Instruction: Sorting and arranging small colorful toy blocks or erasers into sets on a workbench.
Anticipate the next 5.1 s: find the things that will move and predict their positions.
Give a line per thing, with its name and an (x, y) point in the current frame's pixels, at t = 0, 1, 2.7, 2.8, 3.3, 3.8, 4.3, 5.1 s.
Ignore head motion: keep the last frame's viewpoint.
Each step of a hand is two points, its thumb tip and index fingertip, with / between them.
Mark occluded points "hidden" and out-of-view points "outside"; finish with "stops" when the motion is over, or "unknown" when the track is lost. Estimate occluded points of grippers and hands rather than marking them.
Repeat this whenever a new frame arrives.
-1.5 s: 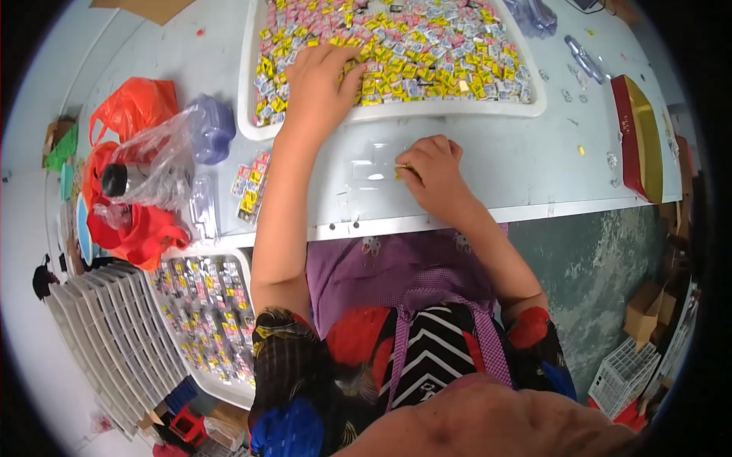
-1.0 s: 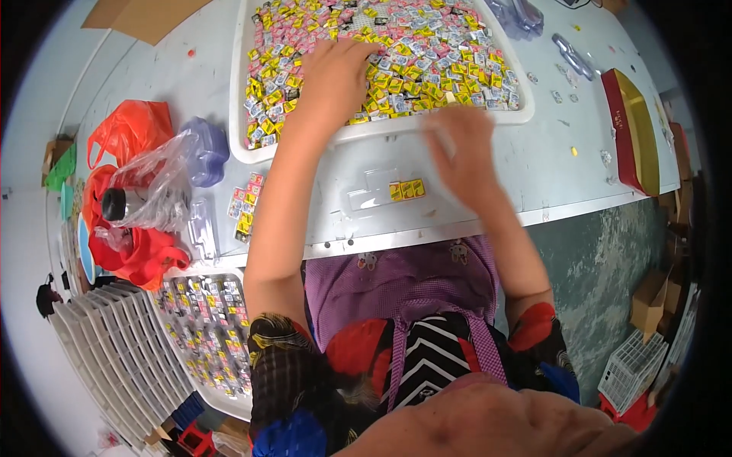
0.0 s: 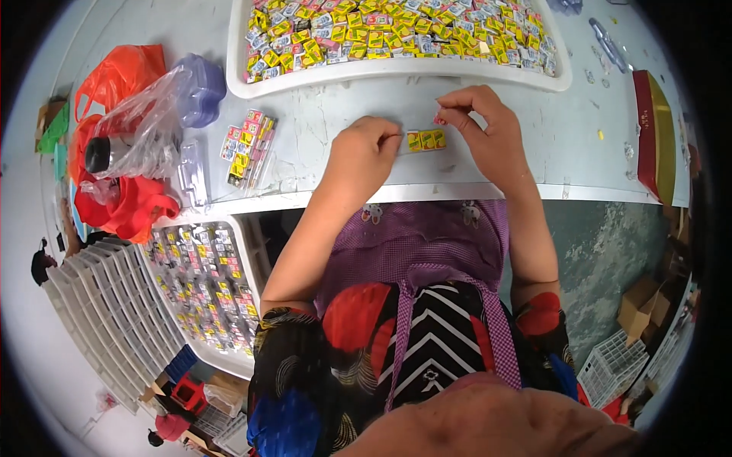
clear plastic blister tray: (407, 138) (400, 154) (411, 159) (415, 164) (431, 154) (431, 154) (431, 154) (446, 148)
pink eraser: (439, 120) hidden hidden hidden (431, 159) stops
black eraser: hidden hidden hidden hidden hidden outside (402, 123) (406, 166)
left hand: (396, 140)/(394, 134) (374, 150)/(375, 138) (335, 33)/(332, 22) (335, 36)/(332, 23) (333, 39)/(332, 27) (343, 45)/(341, 27) (330, 33)/(327, 18) (334, 37)/(328, 46)
right hand: (447, 113)/(442, 103) (414, 160)/(409, 158) (411, 169)/(410, 167) (412, 172)/(408, 169) outside outside (425, 138)/(418, 130) (420, 190)/(405, 173)

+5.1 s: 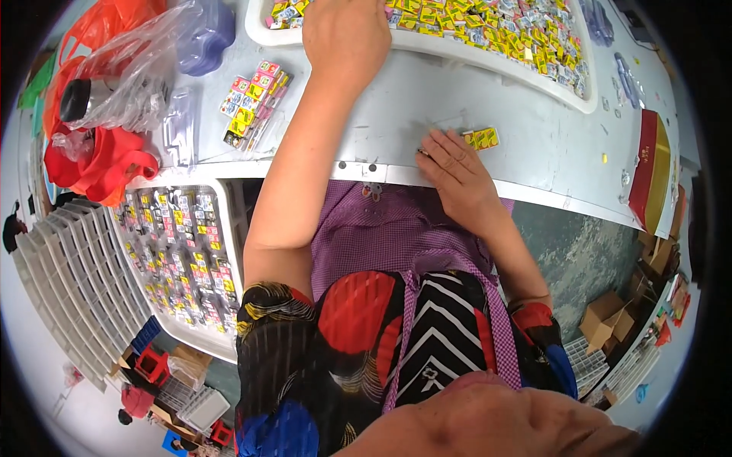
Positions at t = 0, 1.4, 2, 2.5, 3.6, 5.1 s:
clear plastic blister tray: (462, 141) (428, 149) (453, 148) (453, 148) (453, 148) (448, 143)
left hand: (373, 4)/(362, 12) (366, 7)/outside (393, 13)/outside outside outside (430, 130)/(431, 122)
right hand: (429, 177)/(418, 158) (426, 182)/(437, 125) outside (505, 3)/outside outside (462, 121)/(460, 113)

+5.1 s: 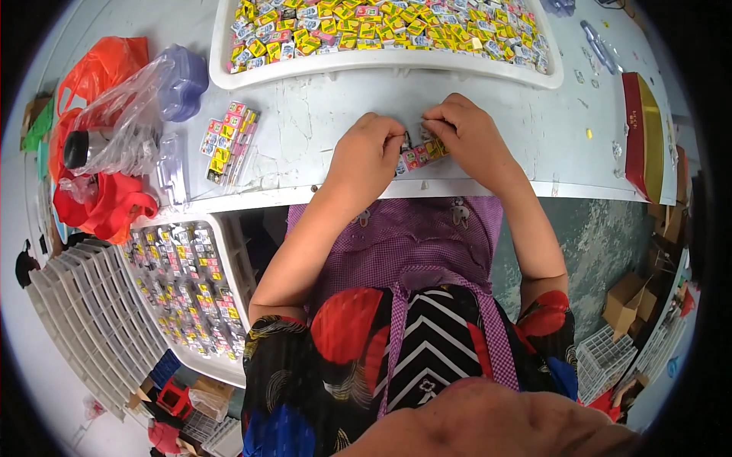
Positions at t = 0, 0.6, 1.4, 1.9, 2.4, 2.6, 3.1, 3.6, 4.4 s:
clear plastic blister tray: (416, 150) (417, 150) (414, 152) (413, 150) (416, 149) (423, 149) (428, 144) (378, 131) (377, 150)
yellow eraser: (431, 150) (431, 150) (433, 150) (432, 151) (432, 151) (435, 151) (439, 150) (390, 123) hidden
pink eraser: (421, 154) (421, 154) (422, 156) (421, 155) (421, 156) (424, 156) (428, 154) (383, 134) hidden
pink eraser: (411, 160) (411, 160) (411, 160) (410, 161) (411, 163) (413, 159) (417, 158) (376, 144) (368, 157)
white and blue eraser: (400, 166) (400, 166) (398, 165) (397, 167) hidden hidden hidden (369, 154) (357, 162)
black eraser: (388, 170) (388, 170) (387, 169) (387, 174) hidden hidden hidden (361, 165) (345, 169)
black eraser: (405, 141) (404, 141) (401, 146) (396, 147) hidden hidden hidden (361, 133) (367, 138)
white and blue eraser: (427, 130) (424, 132) (422, 132) (419, 133) (418, 133) (422, 132) (433, 130) (375, 109) hidden
pink eraser: hidden (366, 137) (409, 131) (409, 140) (414, 138) (415, 137) (420, 134) (366, 121) (380, 134)
left hand: (397, 140)/(398, 132) (379, 141)/(383, 115) (399, 135)/(401, 112) (401, 134)/(409, 128) (393, 160)/(410, 142) (400, 162)/(409, 139) (408, 125)/(403, 125) (349, 119)/(352, 113) (357, 124)/(365, 105)
right hand: (429, 125)/(426, 118) (458, 100)/(447, 97) (458, 145)/(456, 133) (444, 151)/(440, 140) (444, 152)/(440, 141) (450, 149)/(448, 139) (479, 136)/(475, 126) (463, 122)/(460, 115) (386, 150)/(375, 123)

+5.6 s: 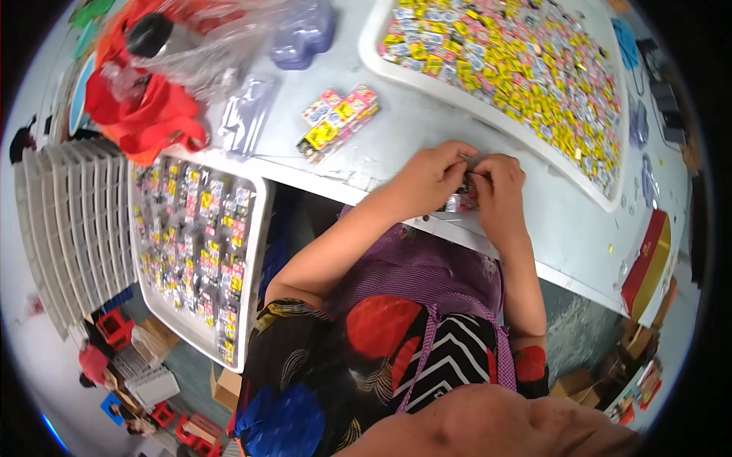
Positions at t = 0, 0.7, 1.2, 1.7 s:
clear plastic blister tray: (463, 194) (375, 120) (346, 104) (350, 121)
yellow eraser: hidden (390, 121) (351, 99) (363, 115)
left hand: (461, 167)/(468, 153) (330, 108)/(338, 88) (309, 87)/(300, 72) (345, 112)/(326, 99)
right hand: (473, 179)/(476, 172) (488, 202)/(497, 182) (355, 191)/(361, 147) (341, 188)/(359, 142)

